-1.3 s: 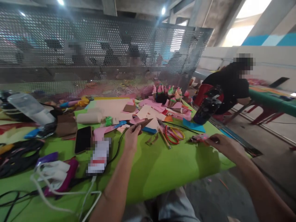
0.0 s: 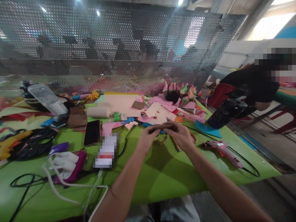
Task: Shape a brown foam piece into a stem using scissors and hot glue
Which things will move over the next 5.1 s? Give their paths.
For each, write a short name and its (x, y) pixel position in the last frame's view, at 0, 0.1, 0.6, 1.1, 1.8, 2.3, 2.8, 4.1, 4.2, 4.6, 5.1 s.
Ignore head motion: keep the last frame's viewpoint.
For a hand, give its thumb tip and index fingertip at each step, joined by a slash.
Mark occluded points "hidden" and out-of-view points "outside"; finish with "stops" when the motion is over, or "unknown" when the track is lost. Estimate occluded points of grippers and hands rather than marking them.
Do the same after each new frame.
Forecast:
rolled brown foam piece: (160, 126) (160, 126) (162, 127) (158, 125) (159, 125) (160, 127) (161, 127) (157, 127) (157, 124) (153, 123) (153, 124)
left hand: (164, 130)/(162, 129) (163, 130)/(162, 129) (163, 130)/(161, 129) (158, 129)/(158, 127) (160, 129)/(159, 127) (161, 130)/(160, 128) (162, 130)/(160, 129) (152, 122)/(147, 126) (147, 120)/(144, 123) (158, 127)/(154, 119) (160, 128)/(157, 120)
right hand: (163, 130)/(164, 125) (164, 130)/(164, 125) (166, 129)/(168, 126) (173, 124)/(171, 124) (173, 125)/(176, 128) (170, 126)/(171, 127) (172, 125)/(172, 127) (166, 130)/(167, 133) (167, 129)/(168, 132) (167, 129)/(167, 131) (163, 132)/(164, 133)

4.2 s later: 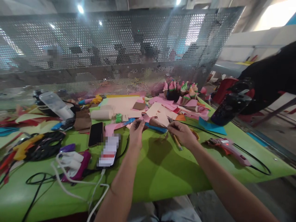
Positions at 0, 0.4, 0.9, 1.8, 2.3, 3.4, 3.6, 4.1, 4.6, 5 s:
rolled brown foam piece: (156, 123) (152, 122) (152, 123) (159, 127) (164, 123) (161, 130) (161, 130) (164, 126) (164, 127) (161, 131)
left hand: (146, 119)/(144, 123) (157, 126)/(154, 118) (159, 127)/(156, 119) (162, 133)/(162, 125) (157, 127)/(156, 125) (162, 129)/(161, 129) (162, 130)/(161, 129) (163, 132)/(162, 132) (159, 129)/(159, 131) (163, 131)/(163, 131)
right hand: (166, 128)/(168, 130) (166, 127)/(167, 129) (162, 130)/(164, 132) (166, 131)/(160, 131) (170, 125)/(167, 124) (166, 128)/(164, 130) (166, 128)/(163, 129) (169, 126)/(168, 127) (169, 125)/(169, 127) (166, 129)/(165, 131)

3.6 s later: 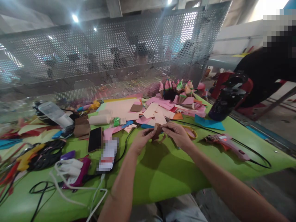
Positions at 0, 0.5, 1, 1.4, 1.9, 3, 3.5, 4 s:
rolled brown foam piece: (157, 131) (160, 127) (160, 128) (158, 132) (157, 132) (159, 128) (161, 131) (145, 128)
left hand: (158, 132)/(158, 130) (159, 133)/(159, 133) (155, 130)/(156, 132) (159, 132)/(160, 132) (159, 134)/(159, 132) (161, 135)/(160, 131) (162, 136)/(163, 132) (149, 135)/(153, 130)
right hand: (162, 129)/(159, 130) (165, 126)/(164, 128) (165, 126)/(165, 127) (162, 130)/(161, 132) (161, 131)/(159, 129) (159, 133)/(161, 126) (161, 136)/(163, 126) unknown

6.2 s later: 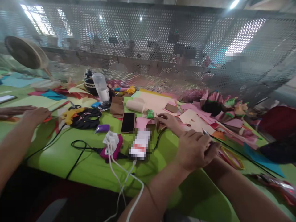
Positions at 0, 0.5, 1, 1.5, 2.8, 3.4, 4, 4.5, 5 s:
rolled brown foam piece: (160, 124) (152, 126) (152, 126) (152, 126) hidden (153, 126) (161, 112) stops
small dark scissors: (206, 134) (205, 135) (203, 136) (203, 135) (208, 134) (211, 136) (213, 135) (181, 127) hidden
small green wrapper: (150, 114) (150, 114) (150, 114) (150, 114) (161, 108) (166, 120) (169, 130) (171, 128) (173, 126)
left hand: (221, 147)/(212, 145) (231, 155)/(223, 156) (240, 164)/(231, 162) (237, 159)/(226, 161) (216, 148)/(212, 146) (215, 147)/(211, 145) (217, 147)/(211, 146) (188, 124)/(189, 124) (172, 131)/(172, 124)
right hand: (156, 118)/(157, 118) (159, 132)/(158, 131) (155, 144)/(156, 149) (155, 141)/(154, 144) (166, 110)/(160, 107) (157, 131)/(157, 127) (161, 115)/(161, 117) (195, 116)/(190, 115) (236, 127)/(228, 139)

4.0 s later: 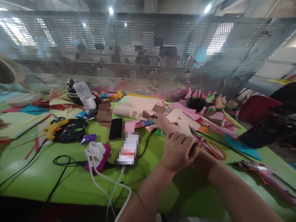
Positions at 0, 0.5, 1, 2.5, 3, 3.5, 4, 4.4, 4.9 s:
small dark scissors: (194, 133) (166, 128) hidden hidden hidden hidden hidden hidden hidden
blue utility knife: (174, 133) (174, 133) (174, 133) (178, 137) (181, 138) (181, 139) (180, 138) stops
left hand: (197, 144)/(194, 143) (171, 125)/(173, 124) (161, 133)/(160, 125) (157, 131)/(153, 120) (156, 132)/(154, 127) (159, 132)/(156, 129) (182, 143)/(180, 135) (185, 146)/(182, 139) (181, 146)/(179, 139)
right hand: (149, 118)/(149, 120) (180, 115)/(175, 115) (214, 122)/(210, 134) (179, 147)/(178, 137) (183, 147)/(180, 136) (180, 147)/(179, 137) (194, 136)/(192, 130) (197, 138)/(197, 134) (203, 133)/(202, 127)

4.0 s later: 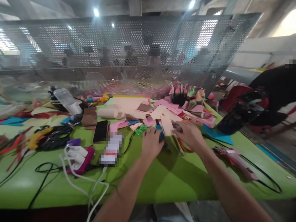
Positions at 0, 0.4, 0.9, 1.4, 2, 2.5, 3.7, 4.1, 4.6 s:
blue utility knife: (161, 135) (161, 133) (160, 134) (158, 134) (162, 136) (162, 132) hidden hidden (172, 119)
cream foam scrap sheet: (164, 115) (164, 115) (164, 115) (163, 112) (159, 111) stops
left hand: (164, 139)/(162, 132) (166, 142)/(164, 135) (162, 142)/(161, 135) (164, 142)/(160, 136) (167, 144)/(163, 137) (168, 140)/(163, 130) (183, 160)/(183, 150) (174, 152)/(173, 144) (156, 138)/(154, 131)
right hand: (174, 131)/(173, 126) (178, 133)/(179, 129) (183, 128)/(183, 122) (165, 124)/(163, 119) (165, 115)/(164, 113) (158, 126)/(158, 123) (158, 118)/(156, 115) (159, 121)/(155, 117) (167, 114)/(164, 110)

